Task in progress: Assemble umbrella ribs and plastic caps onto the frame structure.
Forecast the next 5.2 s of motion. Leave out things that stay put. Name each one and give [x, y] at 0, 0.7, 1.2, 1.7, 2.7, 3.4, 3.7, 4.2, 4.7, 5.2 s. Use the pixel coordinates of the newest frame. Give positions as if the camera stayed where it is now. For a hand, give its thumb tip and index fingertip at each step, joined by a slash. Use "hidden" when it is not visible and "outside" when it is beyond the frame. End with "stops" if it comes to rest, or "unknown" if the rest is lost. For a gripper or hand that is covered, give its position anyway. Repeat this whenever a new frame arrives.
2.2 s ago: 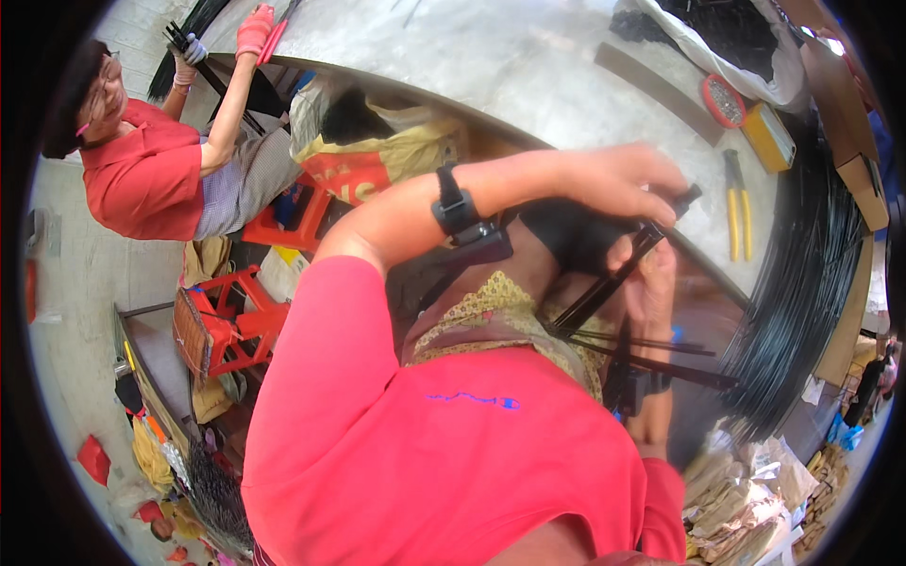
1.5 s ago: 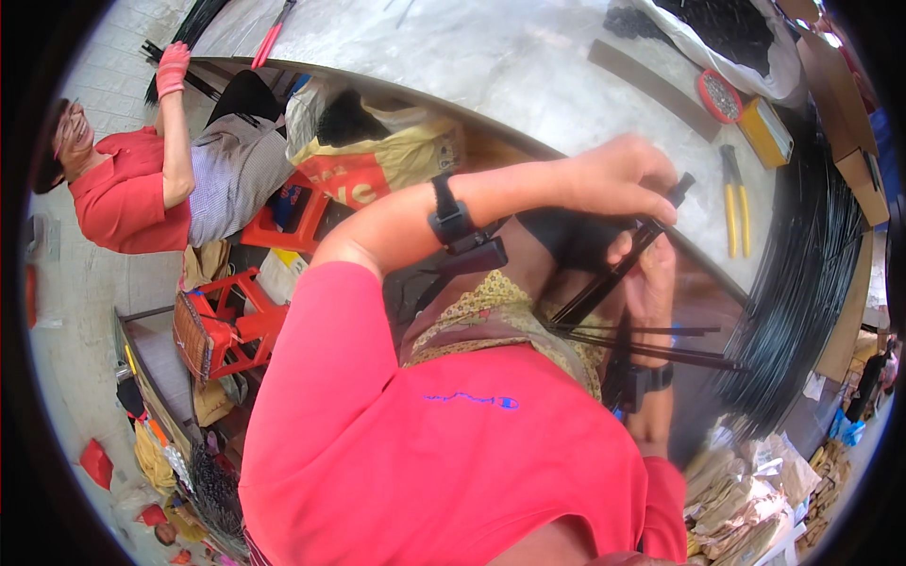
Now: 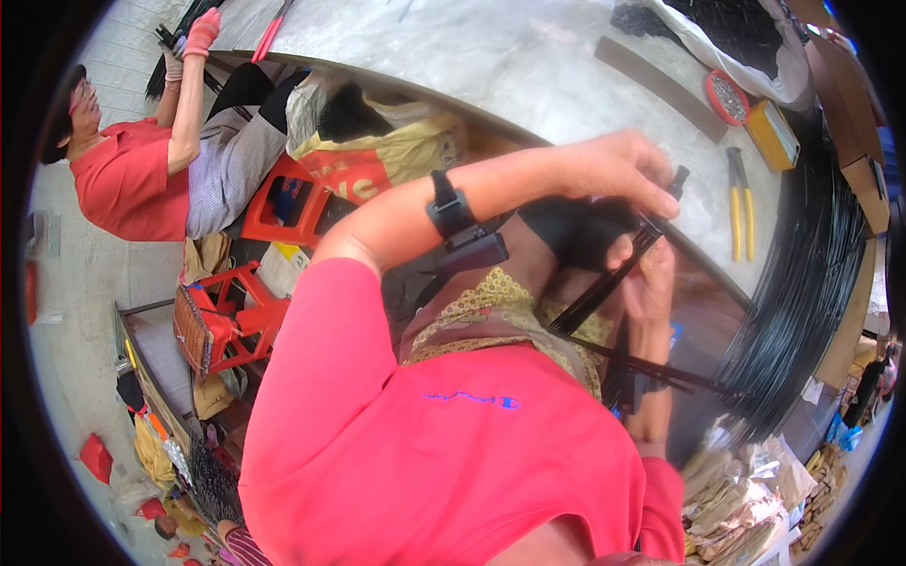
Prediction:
black umbrella frame: [617, 273] [618, 270] [619, 264] [614, 264] [605, 265] stops
left hand: [675, 214]/[659, 206] [674, 218]/[658, 209] [648, 230]/[657, 217] [631, 227]/[645, 205] [622, 233]/[643, 209] [611, 241]/[628, 210] [606, 242]/[629, 206] [601, 239]/[618, 203] [595, 242]/[616, 211] [596, 234]/[621, 209]
right hand: [653, 250]/[631, 218] [653, 248]/[627, 206] [651, 247]/[628, 223] [622, 244]/[620, 223] [608, 239]/[609, 222] [589, 235]/[595, 227] [587, 239]/[593, 229] [617, 243]/[604, 232] [615, 240]/[598, 235] [616, 245]/[597, 228]

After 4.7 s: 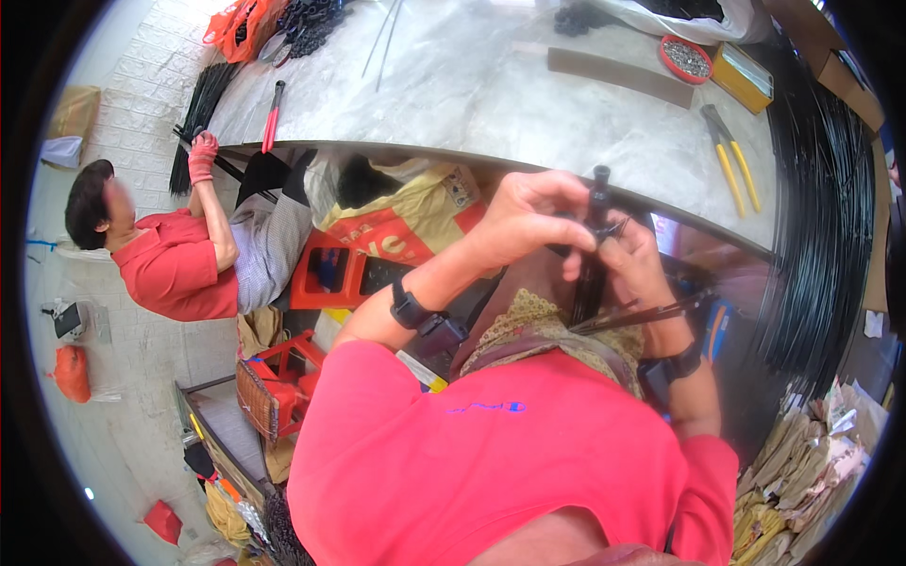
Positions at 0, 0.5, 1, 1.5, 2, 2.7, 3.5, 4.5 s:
black umbrella frame: [592, 259] [593, 258] [589, 258] [602, 259] [608, 262] [605, 261] [561, 253] [540, 244]
left hand: [582, 242]/[594, 208] [581, 235]/[597, 204] [574, 244]/[593, 207] [591, 229]/[601, 210] [607, 228]/[613, 203] [594, 237]/[601, 219] [566, 240]/[557, 212] [542, 229]/[541, 205]
right hand: [601, 235]/[589, 234] [602, 238]/[586, 228] [597, 249]/[585, 233] [610, 240]/[592, 219] [620, 241]/[610, 210] [609, 236]/[617, 199] [564, 240]/[575, 195] [552, 239]/[562, 203]

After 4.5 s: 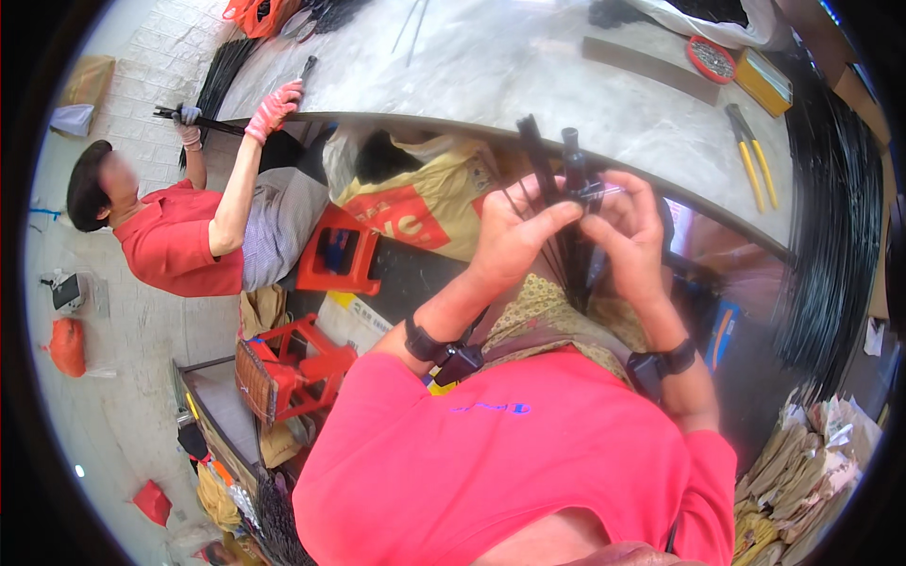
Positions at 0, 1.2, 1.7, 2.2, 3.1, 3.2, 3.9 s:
right hand: [584, 219]/[594, 185] [582, 215]/[589, 209] [583, 215]/[593, 212] stops

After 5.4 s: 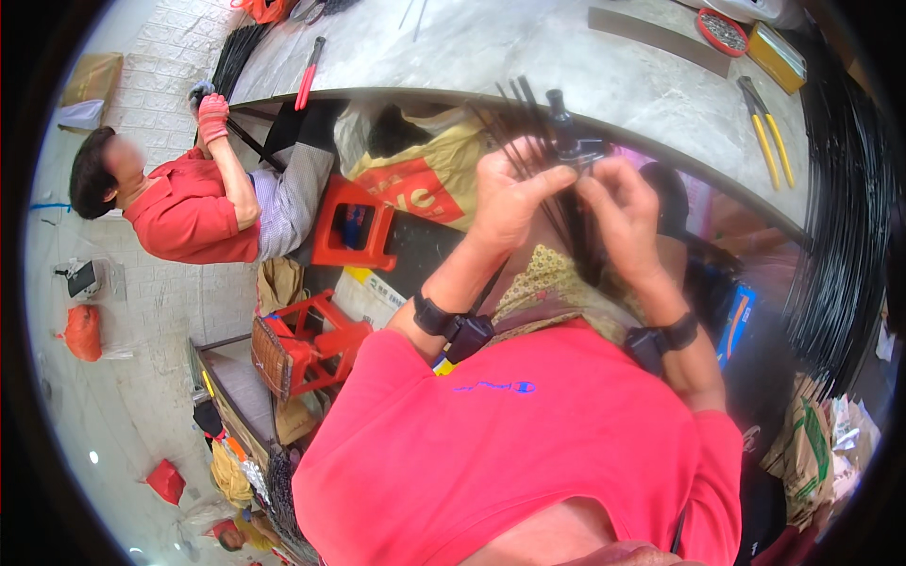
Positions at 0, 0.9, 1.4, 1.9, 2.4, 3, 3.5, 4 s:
black umbrella frame: [569, 192] [570, 195] [573, 193] [572, 188] [573, 189] [554, 197] [557, 183] [545, 190]
left hand: [568, 169]/[565, 150] [568, 171]/[573, 150] [570, 172]/[581, 157] [570, 168]/[578, 150] [571, 171]/[581, 153] [546, 177]/[553, 159] [557, 166]/[565, 150] [552, 170]/[560, 153]
right hand: [579, 182]/[589, 183] [579, 189]/[585, 185] [580, 181]/[594, 181] [581, 177]/[594, 179] [579, 173]/[595, 174] [563, 188]/[568, 164] [573, 181]/[578, 166] [564, 190]/[563, 169]

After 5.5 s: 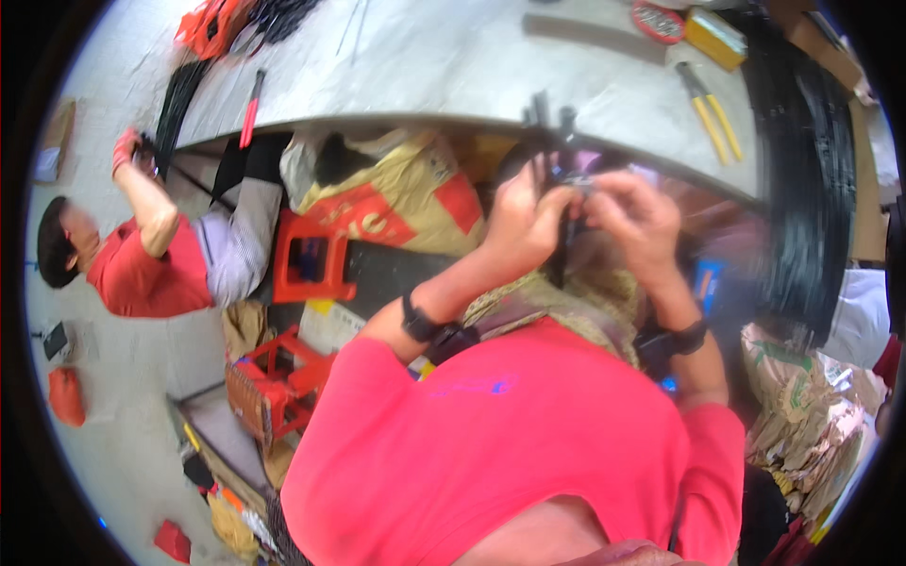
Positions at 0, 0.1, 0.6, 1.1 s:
yellow-handled pliers: [708, 110] [708, 110] [698, 98] [694, 198]
right hand: [592, 197]/[590, 182] [593, 199]/[587, 189] [690, 107]/[719, 118] [696, 223]/[678, 216]

